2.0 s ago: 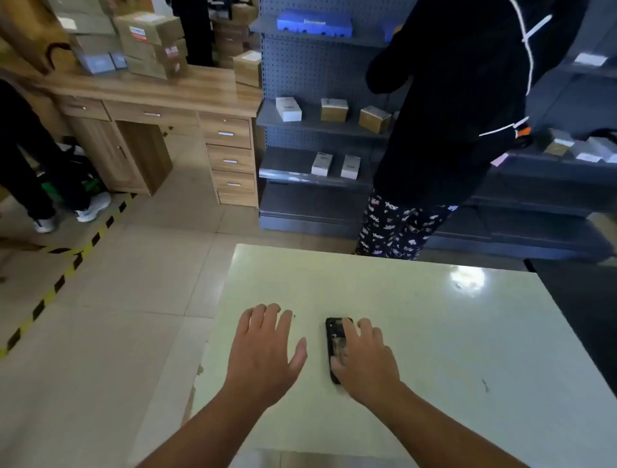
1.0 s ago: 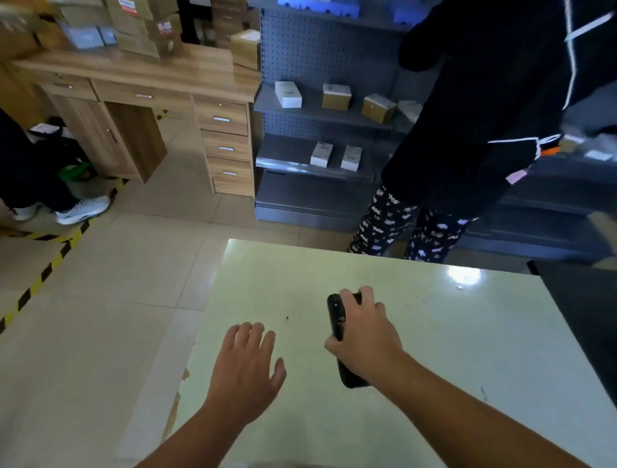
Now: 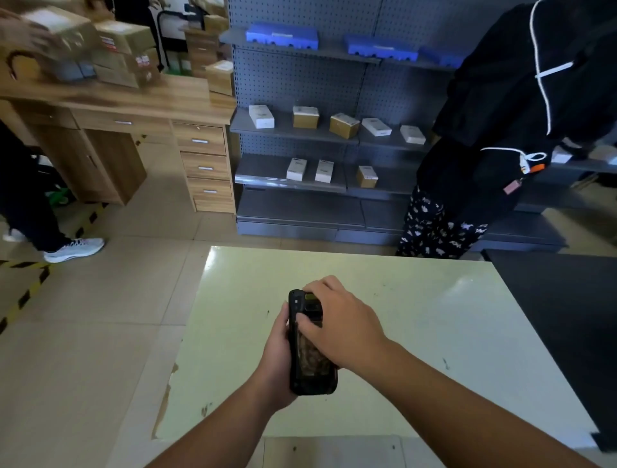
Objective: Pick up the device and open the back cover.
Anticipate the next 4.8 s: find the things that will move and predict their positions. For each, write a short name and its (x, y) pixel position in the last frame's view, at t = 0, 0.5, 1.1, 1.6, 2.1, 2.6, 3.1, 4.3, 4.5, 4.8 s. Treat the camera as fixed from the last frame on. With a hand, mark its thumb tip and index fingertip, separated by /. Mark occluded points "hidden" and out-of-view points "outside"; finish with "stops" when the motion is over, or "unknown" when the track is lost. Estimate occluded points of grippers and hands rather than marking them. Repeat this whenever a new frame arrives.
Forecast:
black handheld scanner device: (311, 343) (306, 349) (297, 369) (296, 381) (295, 383) (305, 391) (295, 331) (305, 342) (308, 358) (305, 351)
mottled brown back cover: (313, 355) (307, 362) (297, 375) (296, 388) (295, 390) (306, 398) (296, 339) (306, 347) (311, 362) (308, 357)
left hand: (291, 302)/(329, 315) (288, 308)/(325, 322) (288, 318)/(330, 339) (288, 327)/(333, 347) (287, 329)/(333, 351) (296, 335)/(340, 363) (270, 298)/(309, 308) (285, 299)/(302, 293) (287, 315)/(326, 319) (289, 302)/(314, 305)
right hand: (297, 310)/(302, 289) (291, 310)/(298, 297) (318, 340)/(299, 315) (311, 345)/(297, 321) (310, 351)/(295, 323) (326, 357)/(324, 337) (295, 306)/(290, 315) (309, 314)/(312, 295) (309, 327)/(307, 312) (310, 315)/(305, 303)

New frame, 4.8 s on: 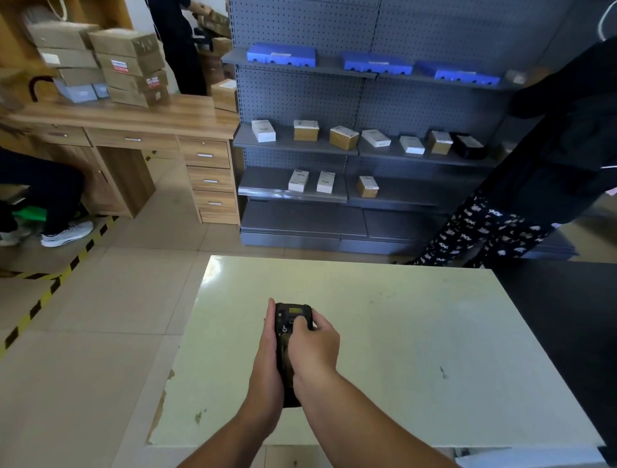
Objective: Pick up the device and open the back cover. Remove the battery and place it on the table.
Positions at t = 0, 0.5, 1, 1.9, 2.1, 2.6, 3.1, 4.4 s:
black handheld scanner device: (289, 354) (293, 363) (281, 354) (279, 343) (278, 354) (278, 363) (295, 361) (293, 360)
mottled brown back cover: (288, 359) (292, 367) (280, 357) (330, 332) (326, 338) (336, 345) stops
black labeled battery: hidden hidden hidden (277, 343) (277, 354) (279, 356) (294, 350) (291, 362)
left hand: (272, 305)/(300, 309) (279, 320)/(302, 324) (254, 321)/(271, 299) (253, 314)/(261, 298) (251, 324)/(260, 310) (251, 333)/(270, 320) (263, 326)/(275, 315) (258, 388)/(250, 365)
right hand: (296, 320)/(292, 308) (308, 328)/(309, 323) (296, 316)/(286, 323) (327, 325)/(331, 323) (325, 339)/(328, 329) (261, 362)/(287, 309) (273, 360)/(295, 317) (300, 379)/(298, 348)

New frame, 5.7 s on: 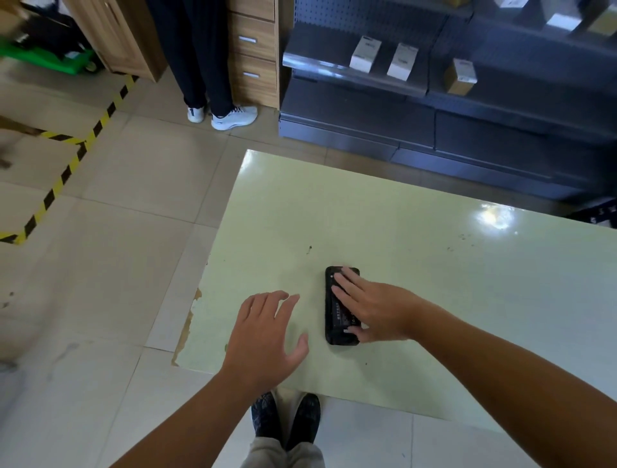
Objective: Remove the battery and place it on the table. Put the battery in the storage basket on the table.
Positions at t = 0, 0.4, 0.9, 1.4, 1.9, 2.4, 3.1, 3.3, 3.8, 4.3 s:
black labeled battery: (341, 312) (343, 315) (345, 315) (368, 322) (574, 405) outside outside outside outside outside
left hand: (302, 333)/(293, 300) (300, 340)/(292, 306) (295, 345)/(288, 314) (304, 350)/(298, 319) (507, 389)/(495, 348) outside outside outside outside outside
right hand: (353, 327)/(347, 285) (353, 333)/(338, 299) (352, 343)/(346, 302) (371, 347)/(366, 317) (569, 428)/(567, 395) outside outside outside outside outside

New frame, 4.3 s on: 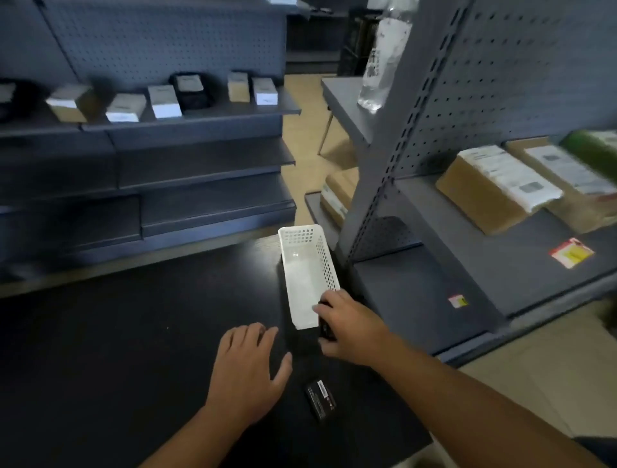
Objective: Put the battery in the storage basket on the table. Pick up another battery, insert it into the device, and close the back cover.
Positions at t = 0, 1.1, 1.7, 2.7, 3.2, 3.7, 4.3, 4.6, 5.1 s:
black labeled battery: (326, 323) (304, 301) (304, 301) hidden hidden hidden hidden hidden hidden
black labeled battery: (320, 399) (313, 396) (201, 412) outside hidden hidden hidden hidden hidden
left hand: (286, 356)/(271, 336) (243, 390)/(226, 376) (155, 456)/(137, 419) unknown
right hand: (320, 339)/(319, 311) (341, 444)/(311, 405) (197, 437)/(176, 398) unknown

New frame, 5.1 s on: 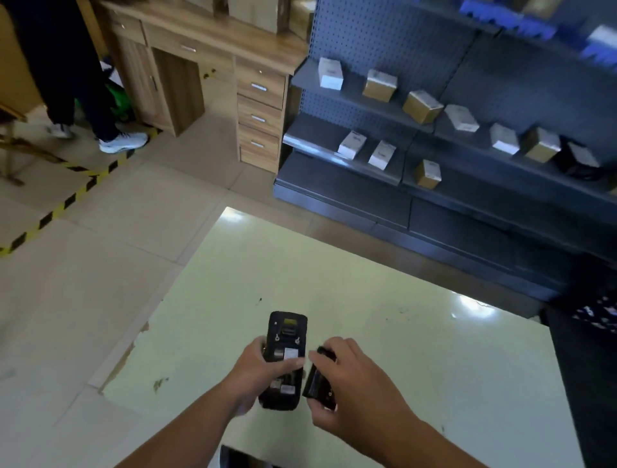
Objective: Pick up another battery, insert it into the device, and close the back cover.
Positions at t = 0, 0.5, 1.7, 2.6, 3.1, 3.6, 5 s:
black handheld scanner device: (283, 360) (298, 349) (301, 340) (282, 345) (254, 356) (273, 338) (281, 321)
mottled brown back cover: (326, 371) (326, 371) (326, 371) (326, 371) (317, 368) (314, 317) (289, 326)
black labeled battery: (319, 378) (289, 374) (302, 350) (282, 351) (253, 361) (274, 344) hidden
left hand: (307, 368)/(287, 350) (285, 313)/(319, 337) (282, 303)/(324, 315) (264, 305)/(302, 324) (232, 321)/(273, 333) (250, 307)/(286, 317) (259, 287)/(299, 303)
right hand: (314, 400)/(307, 362) (285, 407)/(284, 363) (313, 312)/(321, 273) (317, 314)/(337, 290) (310, 364)/(330, 351) (307, 310)/(323, 295) (272, 340)/(289, 304)

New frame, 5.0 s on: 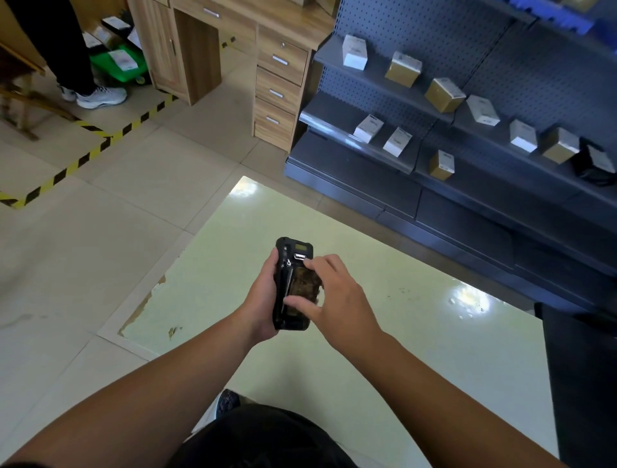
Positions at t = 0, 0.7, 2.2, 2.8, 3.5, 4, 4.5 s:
black handheld scanner device: (293, 284) (298, 290) (342, 292) (339, 307) (333, 313) (331, 316) (328, 310)
mottled brown back cover: (304, 286) (301, 295) (350, 299) (348, 314) (342, 323) (341, 325) (335, 321)
left hand: (276, 249)/(313, 268) (283, 252)/(318, 267) (337, 263)/(340, 232) (333, 277)/(342, 253) (319, 284)/(336, 258) (317, 283)/(333, 258) (311, 278)/(328, 254)
right hand: (287, 296)/(305, 266) (318, 257)/(332, 226) (360, 274)/(375, 252) (362, 284)/(369, 264) (356, 293)/(362, 270) (343, 291)/(346, 272) (348, 293)/(351, 272)

